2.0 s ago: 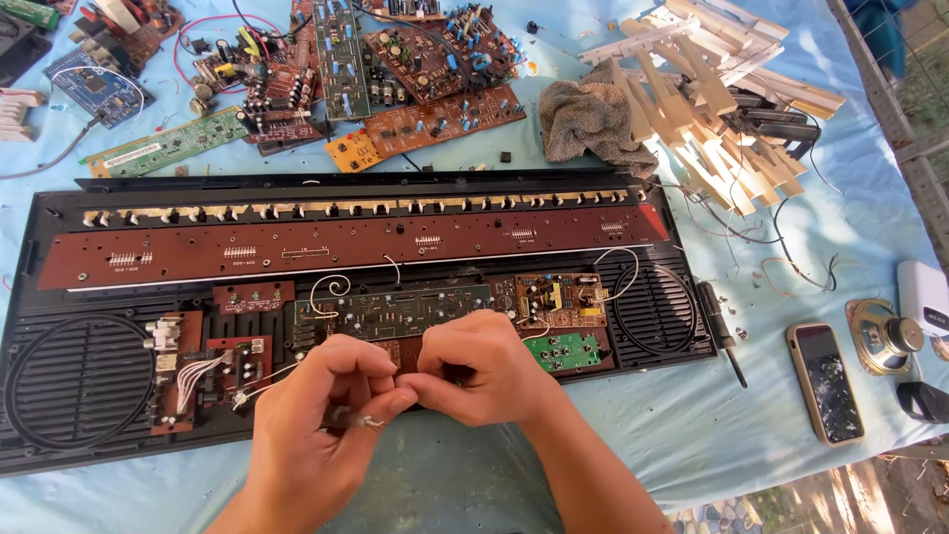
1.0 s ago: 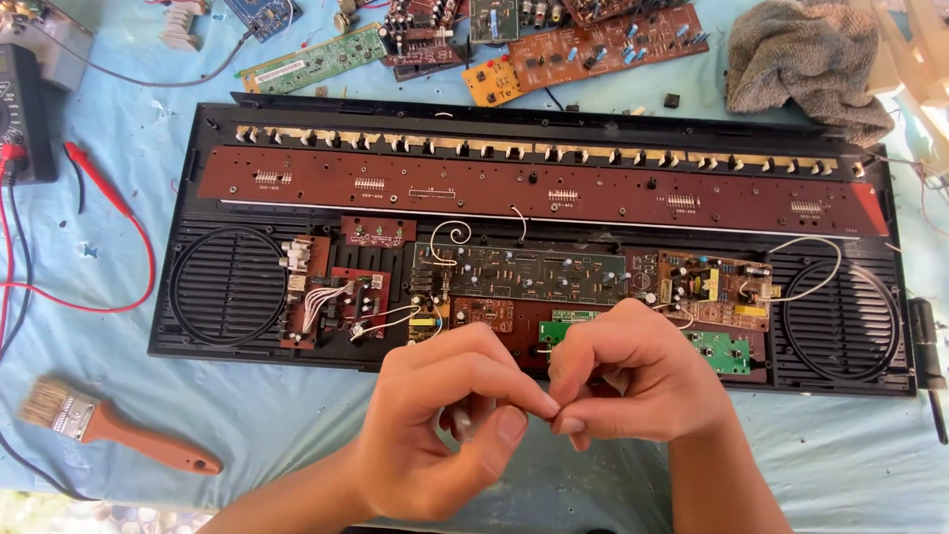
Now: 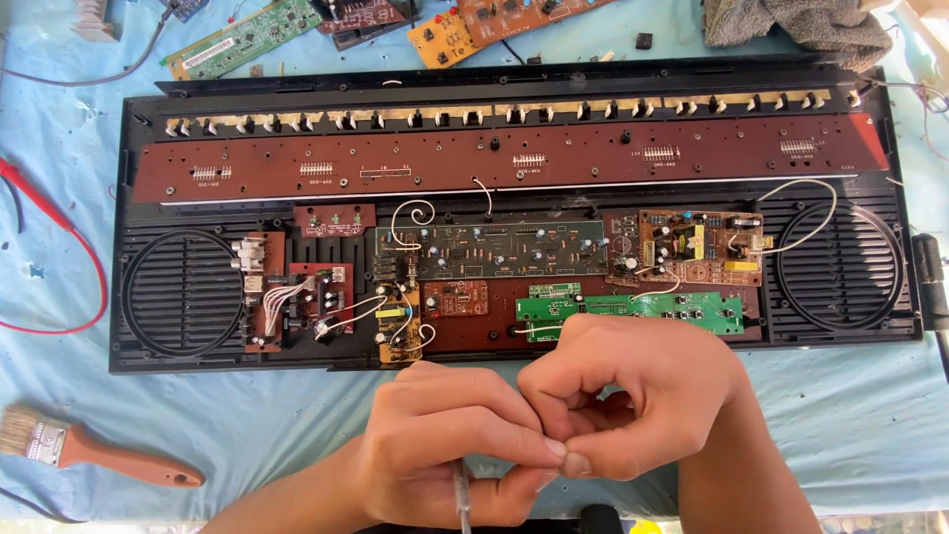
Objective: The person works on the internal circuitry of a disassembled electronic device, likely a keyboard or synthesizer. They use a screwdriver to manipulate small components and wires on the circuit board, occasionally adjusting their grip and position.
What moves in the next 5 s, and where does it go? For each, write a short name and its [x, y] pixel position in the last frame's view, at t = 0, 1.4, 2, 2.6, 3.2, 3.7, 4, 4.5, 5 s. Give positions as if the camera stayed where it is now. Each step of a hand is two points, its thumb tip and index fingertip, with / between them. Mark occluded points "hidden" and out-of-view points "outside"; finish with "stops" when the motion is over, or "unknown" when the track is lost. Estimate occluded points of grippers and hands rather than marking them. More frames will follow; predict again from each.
small metal screwdriver: [461, 492] [469, 432] [468, 429] [465, 428] [462, 421] [460, 417] [458, 415] [457, 408] [447, 383]
left hand: [557, 464]/[555, 453] [577, 464]/[565, 446] [574, 457]/[554, 451] [573, 463]/[556, 451] [576, 460]/[555, 448] [572, 458]/[554, 444] [572, 455]/[555, 443] [566, 442]/[550, 434] [482, 374]/[506, 354]
right hand: [561, 466]/[587, 439] [572, 465]/[607, 428] [572, 458]/[610, 423] [575, 461]/[608, 425] [571, 453]/[608, 423] [571, 450]/[604, 423] [571, 450]/[604, 423] [577, 440]/[590, 422] [552, 318]/[546, 317]

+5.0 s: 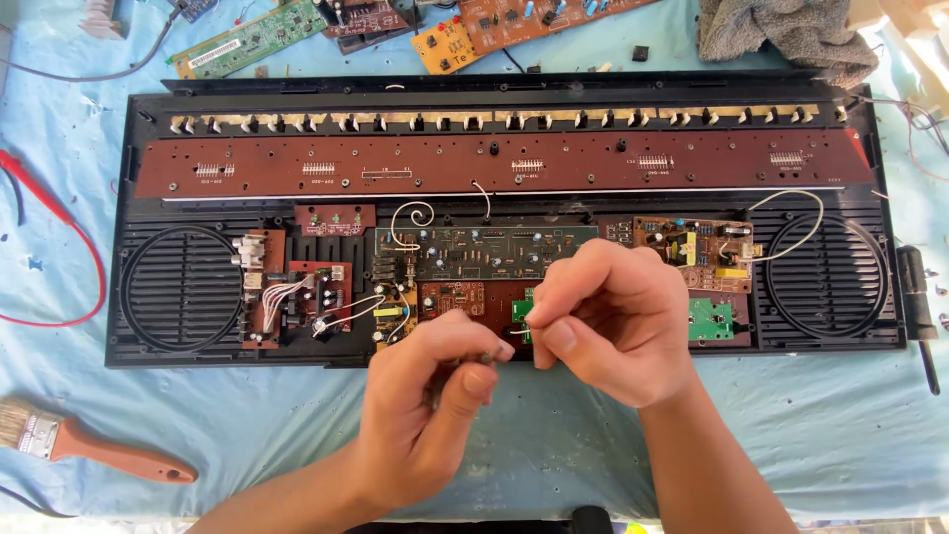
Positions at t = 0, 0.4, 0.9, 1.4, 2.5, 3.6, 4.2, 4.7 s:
small metal screwdriver: [445, 380] [515, 357] [454, 370] [451, 373] [443, 376] [527, 374] stops
left hand: [479, 371]/[503, 353] [474, 365]/[503, 351] [446, 393]/[512, 361] [445, 393]/[512, 366] [451, 384]/[511, 367] [463, 372]/[512, 366] stops
right hand: [548, 318]/[542, 318] [549, 345]/[543, 342] [546, 355]/[541, 356] [545, 360]/[543, 360] stops

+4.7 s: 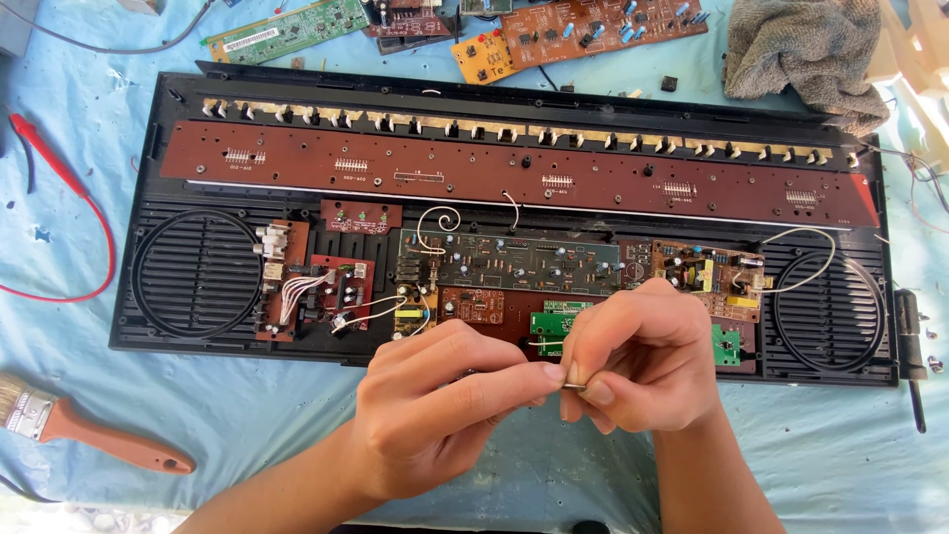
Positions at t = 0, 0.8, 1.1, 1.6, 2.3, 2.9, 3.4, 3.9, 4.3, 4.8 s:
small metal screwdriver: [569, 386] [567, 383] [569, 386] [569, 386] [569, 386] [557, 362] [530, 327] [512, 327] [508, 329] [498, 337]
left hand: [510, 378]/[551, 376] [523, 383]/[551, 374] [515, 379]/[552, 376] [525, 385]/[556, 377] [529, 385]/[554, 376] [515, 369]/[545, 353] [505, 336]/[520, 319] [491, 334]/[507, 313] [490, 334]/[514, 310] [489, 345]/[508, 312]
right hand: [584, 381]/[577, 375] [583, 369]/[572, 371] [584, 374]/[576, 373] [586, 378]/[575, 376] [585, 378]/[574, 376] [605, 344]/[577, 369] [606, 294]/[566, 316] [582, 306]/[587, 305] [587, 302]/[554, 298] [752, 338]/[665, 315]

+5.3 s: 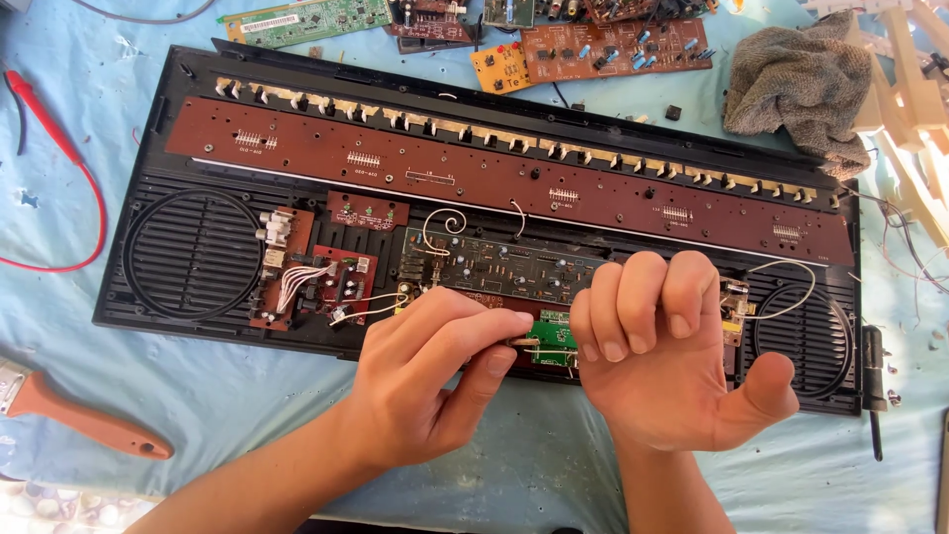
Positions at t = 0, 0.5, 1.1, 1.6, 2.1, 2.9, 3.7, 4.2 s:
small metal screwdriver: [513, 343] [478, 354] [467, 346] [473, 354] [414, 328] [458, 380] [565, 308] [601, 325]
left hand: [500, 349]/[521, 323] [499, 327]/[521, 313] [502, 332]/[517, 320] [514, 340]/[480, 331] [470, 300]/[471, 308] [399, 323]/[485, 335] [182, 314]/[339, 336] [202, 316]/[345, 345]
right hand: [778, 362]/[678, 337] [585, 336]/[631, 320] [541, 330]/[618, 320] [533, 371]/[580, 353] [779, 484]/[655, 302] [618, 369]/[625, 285] [554, 363]/[585, 303] [575, 349]/[598, 315]

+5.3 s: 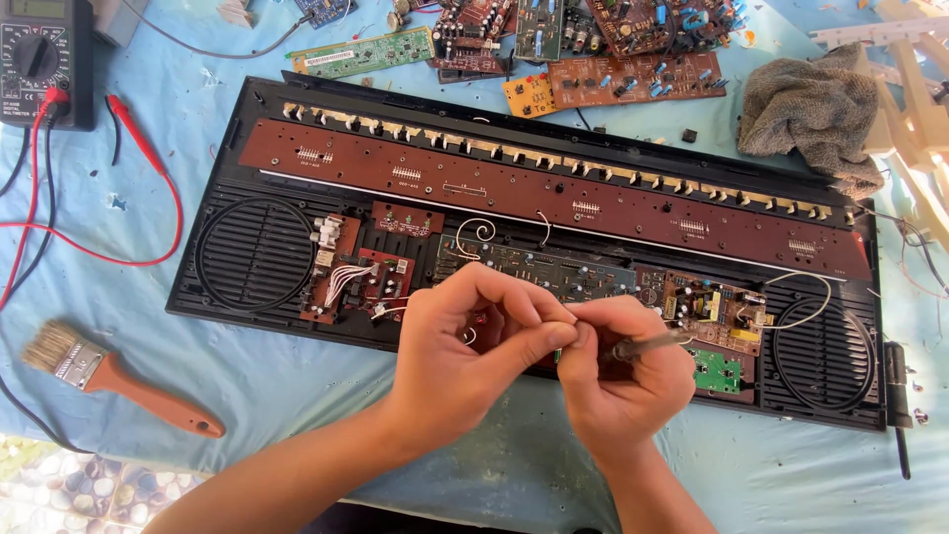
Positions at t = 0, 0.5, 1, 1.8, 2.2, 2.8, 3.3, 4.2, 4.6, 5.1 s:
small metal screwdriver: [647, 346] [666, 347] [746, 314] [668, 353] [641, 361] [660, 309] [664, 315] [642, 320] [649, 300] [645, 295]
left hand: [569, 328]/[530, 329] [579, 369]/[597, 333] [511, 275]/[547, 256] [563, 356]/[557, 307] [570, 351]/[559, 276] [565, 350]/[569, 313] [542, 307]/[552, 304] [563, 337]/[559, 310] [566, 346]/[563, 317] [568, 345]/[570, 321]
right hand: [580, 320]/[576, 314] [609, 321]/[598, 316] [677, 288]/[648, 330] [591, 338]/[582, 329] [571, 333]/[566, 330] [561, 329]/[588, 320] [572, 324]/[574, 322] [565, 322]/[567, 323] [565, 327]/[580, 335] [567, 330]/[588, 338]

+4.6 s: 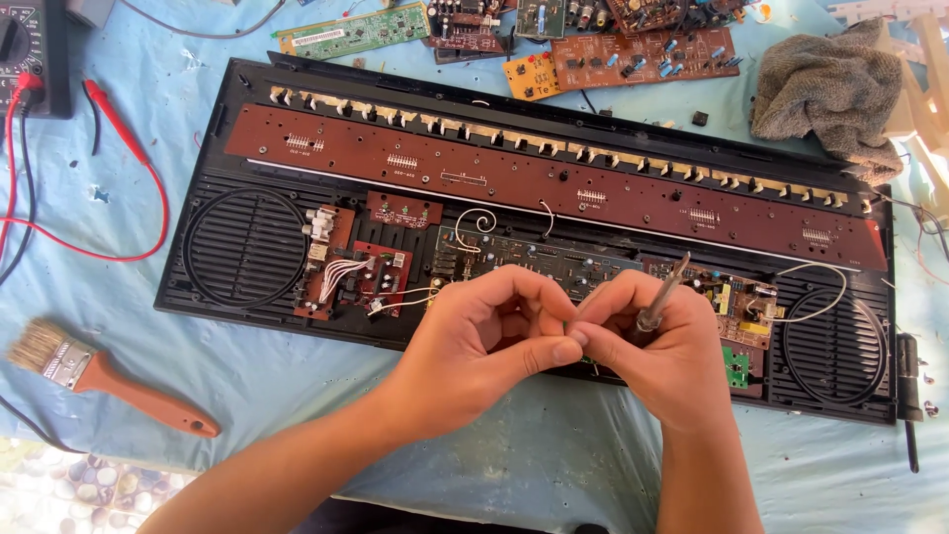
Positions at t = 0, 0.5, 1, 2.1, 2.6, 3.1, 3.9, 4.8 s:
small metal screwdriver: [660, 298] [656, 292] [655, 294] [655, 301] [640, 305] [635, 302] [636, 336] [633, 370]
left hand: [574, 349]/[570, 318] [575, 348]/[578, 322] [576, 343]/[580, 324] [570, 345]/[576, 320] [564, 329]/[569, 304] [570, 347]/[563, 327] [589, 386]/[582, 371] [596, 415]/[599, 398]
right hand: [571, 326]/[586, 334] [574, 329]/[595, 337] [570, 331]/[597, 338] [571, 332]/[593, 338] [568, 319]/[585, 325] [560, 330]/[584, 336] [569, 370]/[596, 367] [593, 397]/[599, 384]

